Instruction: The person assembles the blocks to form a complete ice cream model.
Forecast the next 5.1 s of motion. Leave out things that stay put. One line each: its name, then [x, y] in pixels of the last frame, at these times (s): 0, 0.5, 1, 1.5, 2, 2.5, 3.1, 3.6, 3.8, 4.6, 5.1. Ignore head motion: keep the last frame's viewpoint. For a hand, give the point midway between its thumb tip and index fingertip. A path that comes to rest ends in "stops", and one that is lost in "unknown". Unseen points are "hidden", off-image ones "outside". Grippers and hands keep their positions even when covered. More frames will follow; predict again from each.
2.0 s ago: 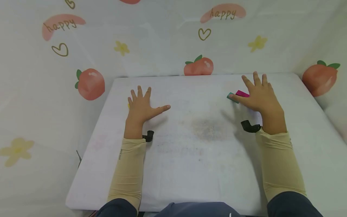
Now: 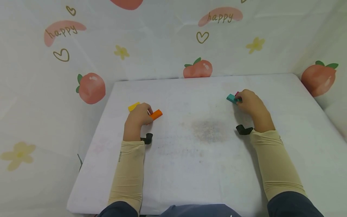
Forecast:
orange block: [156, 115] [157, 118] [164, 117] [171, 118] [185, 125] [191, 130] [193, 133] stops
teal green block: [233, 99] [233, 99] [233, 100] [233, 99] [233, 100] [230, 100] [226, 102] [221, 103] [220, 103] stops
left hand: [148, 118] [154, 117] [162, 116] [170, 118] [184, 126] [191, 132] [193, 135] [191, 129] stops
right hand: [237, 101] [238, 101] [238, 101] [238, 101] [237, 101] [234, 102] [229, 103] [224, 104] [223, 104] [220, 105] [220, 106]

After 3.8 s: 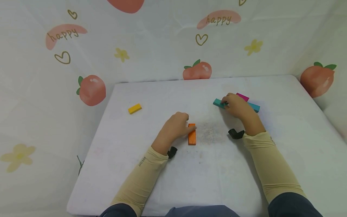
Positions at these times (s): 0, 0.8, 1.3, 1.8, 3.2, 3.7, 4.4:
teal green block: [220, 104] [217, 105] [217, 105] [215, 106] [203, 111] [204, 111] [199, 114]
left hand: [189, 129] [191, 131] [191, 131] [192, 133] [197, 107] [200, 109] [195, 113]
right hand: [222, 105] [219, 106] [219, 107] [217, 108] [207, 113] [207, 113] [202, 116]

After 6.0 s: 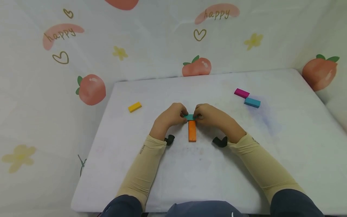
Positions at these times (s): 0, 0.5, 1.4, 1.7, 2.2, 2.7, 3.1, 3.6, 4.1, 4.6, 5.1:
right hand: [193, 120] [193, 121] [193, 122] [193, 123] [192, 122] [193, 122] [192, 122] [193, 122] [192, 122] [208, 107] [255, 95]

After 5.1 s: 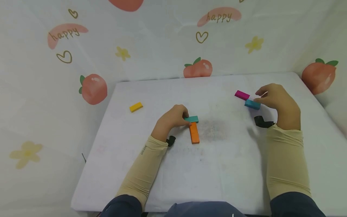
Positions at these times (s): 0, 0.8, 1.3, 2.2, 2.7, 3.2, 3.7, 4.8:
blue block: [253, 104] [252, 104] [252, 104] [247, 105] [237, 105] [230, 105] [220, 107] [208, 109]
right hand: [256, 97] [258, 104] [259, 105] [252, 105] [242, 105] [234, 105] [223, 107] [211, 109]

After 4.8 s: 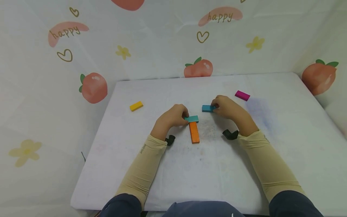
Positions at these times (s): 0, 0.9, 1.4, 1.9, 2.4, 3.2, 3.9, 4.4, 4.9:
blue block: [209, 108] [203, 111] [200, 112] [199, 112] [198, 113] [195, 113] [192, 113] stops
right hand: [211, 109] [205, 111] [203, 112] [202, 113] [201, 114] [197, 115] [195, 116] stops

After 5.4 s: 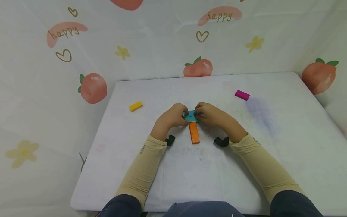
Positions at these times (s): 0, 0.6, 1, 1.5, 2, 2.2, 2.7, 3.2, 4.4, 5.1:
magenta block: [242, 95] [242, 95] [242, 95] [242, 95] [242, 95] [242, 95] [242, 95] [241, 95] [217, 99] [202, 105]
right hand: [195, 117] [195, 117] [200, 112] [236, 91] [247, 94] [246, 97] [247, 97] [246, 98] [222, 102] [206, 107]

